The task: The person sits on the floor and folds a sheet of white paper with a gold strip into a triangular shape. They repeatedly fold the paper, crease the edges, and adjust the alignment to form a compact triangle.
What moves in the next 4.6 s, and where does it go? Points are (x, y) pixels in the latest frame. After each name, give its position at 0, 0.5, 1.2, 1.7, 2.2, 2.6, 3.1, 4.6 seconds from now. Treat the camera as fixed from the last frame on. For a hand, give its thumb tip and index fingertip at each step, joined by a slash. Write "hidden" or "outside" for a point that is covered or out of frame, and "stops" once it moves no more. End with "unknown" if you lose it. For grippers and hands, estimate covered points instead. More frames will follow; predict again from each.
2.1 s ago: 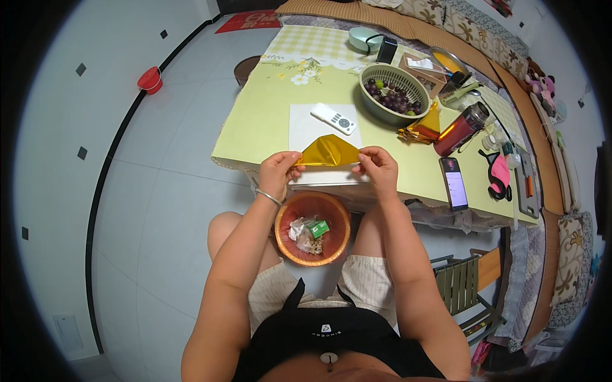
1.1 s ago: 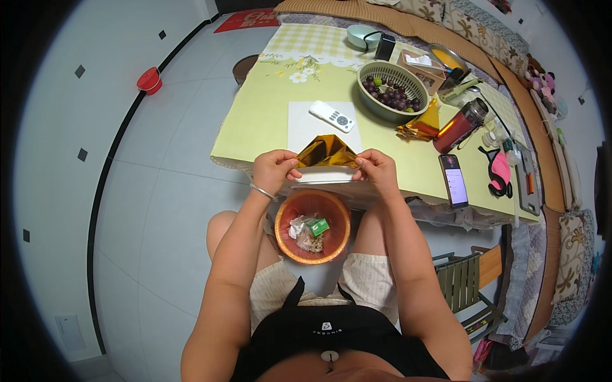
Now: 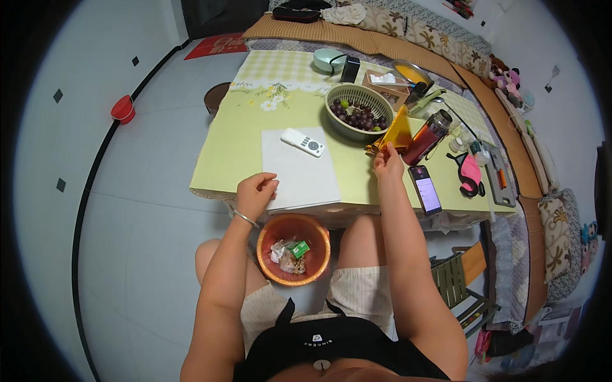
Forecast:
white remote control: (302, 142) (302, 142) (302, 142) (302, 142) (301, 139) (292, 131) stops
left hand: (275, 182)/(275, 177) (271, 179)/(271, 175) (273, 180)/(273, 176) (294, 207)/(287, 191) (294, 209)/(288, 192) (291, 208)/(287, 201) (290, 192)/(287, 193) (269, 167)/(267, 163)
right hand: (388, 141)/(386, 145) (393, 137)/(390, 139) (399, 134)/(400, 130) (392, 134)/(394, 131) (309, 149)/(311, 139) (299, 141)/(299, 132) (331, 174)/(326, 170) (325, 159)/(327, 158)

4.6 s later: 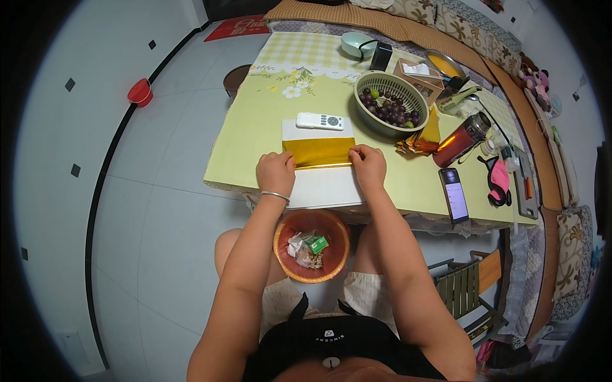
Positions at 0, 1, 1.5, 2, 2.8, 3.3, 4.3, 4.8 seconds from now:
left hand: (291, 159)/(289, 154) (325, 198)/(320, 159) (285, 152)/(284, 142) (280, 143)/(279, 141) (281, 139)/(281, 139) (288, 151)/(289, 149) (291, 167)/(282, 169) (299, 167)/(315, 158)
right hand: (352, 152)/(354, 152) (318, 184)/(329, 154) (356, 155)/(357, 143) (352, 154)/(354, 143) (352, 152)/(358, 140) (355, 144)/(352, 149) (355, 161)/(358, 166) (357, 161)/(362, 156)

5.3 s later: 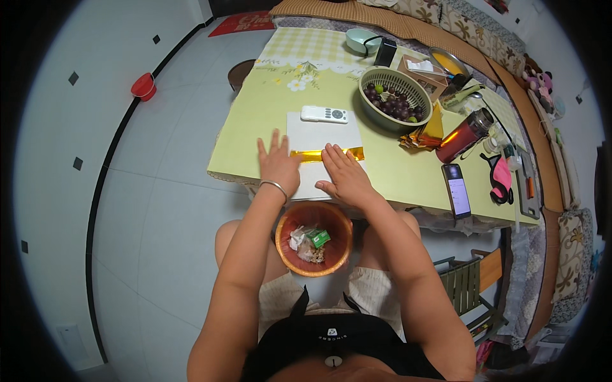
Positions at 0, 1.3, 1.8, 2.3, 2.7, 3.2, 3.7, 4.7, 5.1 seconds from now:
gold foil sheet with white back: (322, 155) (330, 153) (333, 149) (328, 125) (347, 125) (333, 172) (319, 158) (327, 169) (328, 160)
left hand: (291, 164)/(297, 151) (332, 174)/(323, 155) (332, 163)/(326, 154) (321, 134)/(319, 134) (323, 134)/(329, 127) (293, 153)/(309, 149) (316, 197)/(318, 189) (304, 179)/(301, 177) (319, 167)/(314, 153)
right hand: (317, 184)/(325, 151) (371, 149)/(367, 148) (383, 141)/(374, 150) (359, 145)/(352, 146) (342, 152)/(350, 133) (362, 169)/(353, 158) (352, 181)/(346, 173) (348, 176)/(350, 172) (348, 156)/(356, 160)

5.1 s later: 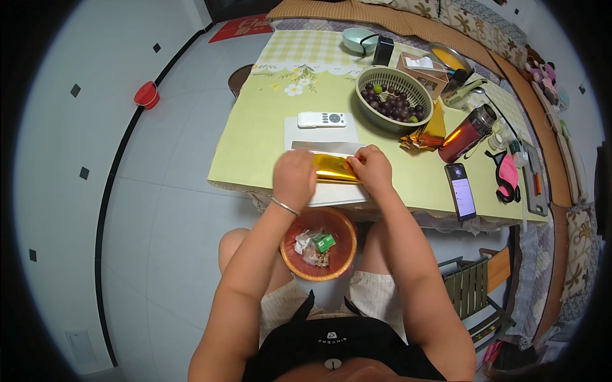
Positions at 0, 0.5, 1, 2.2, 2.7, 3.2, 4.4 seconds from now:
gold foil sheet with white back: (329, 164) (329, 162) (328, 163) (327, 161) (326, 166) (324, 159) (325, 183)
left hand: (319, 172)/(314, 159) (342, 198)/(327, 161) (342, 206)/(337, 168) (319, 189)/(303, 152) (341, 197)/(334, 187) (333, 177)/(327, 181) (307, 210)/(310, 196)
right hand: (350, 160)/(358, 163) (349, 157)/(357, 160) (351, 159)/(359, 143) (344, 198)/(352, 166) (362, 193)/(362, 185) (349, 175)/(352, 157) (350, 203)/(340, 193)

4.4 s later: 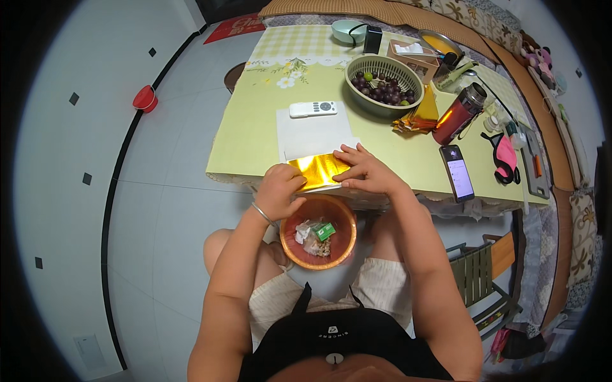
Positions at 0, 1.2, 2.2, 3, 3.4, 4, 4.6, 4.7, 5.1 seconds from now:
gold foil sheet with white back: (319, 169) (318, 168) (316, 169) (321, 171) (329, 171) (331, 175) (324, 160) stops
left hand: (303, 197)/(305, 182) (301, 165)/(299, 148) (306, 164)/(301, 142) (308, 174)/(306, 166) (310, 166)/(310, 140) (316, 184)/(324, 160) (317, 167)/(320, 147) (317, 170)/(319, 148) (317, 176)/(320, 148)
right hand: (345, 188)/(334, 178) (325, 179)/(332, 179) (325, 179)/(322, 161) (334, 167)/(329, 143) (348, 154)/(334, 127) (337, 174)/(328, 154) (331, 161)/(331, 136) (330, 165)/(332, 137) (328, 175)/(331, 136)

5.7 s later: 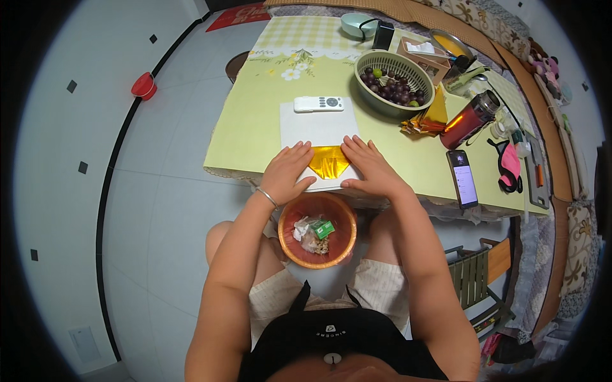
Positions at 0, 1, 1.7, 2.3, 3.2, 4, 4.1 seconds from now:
gold foil sheet with white back: (327, 160) (323, 139) (320, 144) (320, 146) (318, 145) (341, 120) (392, 92)
left hand: (313, 180)/(312, 150) (291, 151)/(288, 148) (285, 154)/(287, 148) (287, 157)/(288, 156) (284, 153)/(287, 151) (279, 143)/(282, 138) (277, 141)/(281, 136)
right hand: (344, 185)/(344, 144) (357, 146)/(359, 144) (355, 153)/(352, 153) (354, 152)/(353, 156) (352, 153)/(347, 151) (371, 143)/(368, 144) (397, 131)/(393, 132)

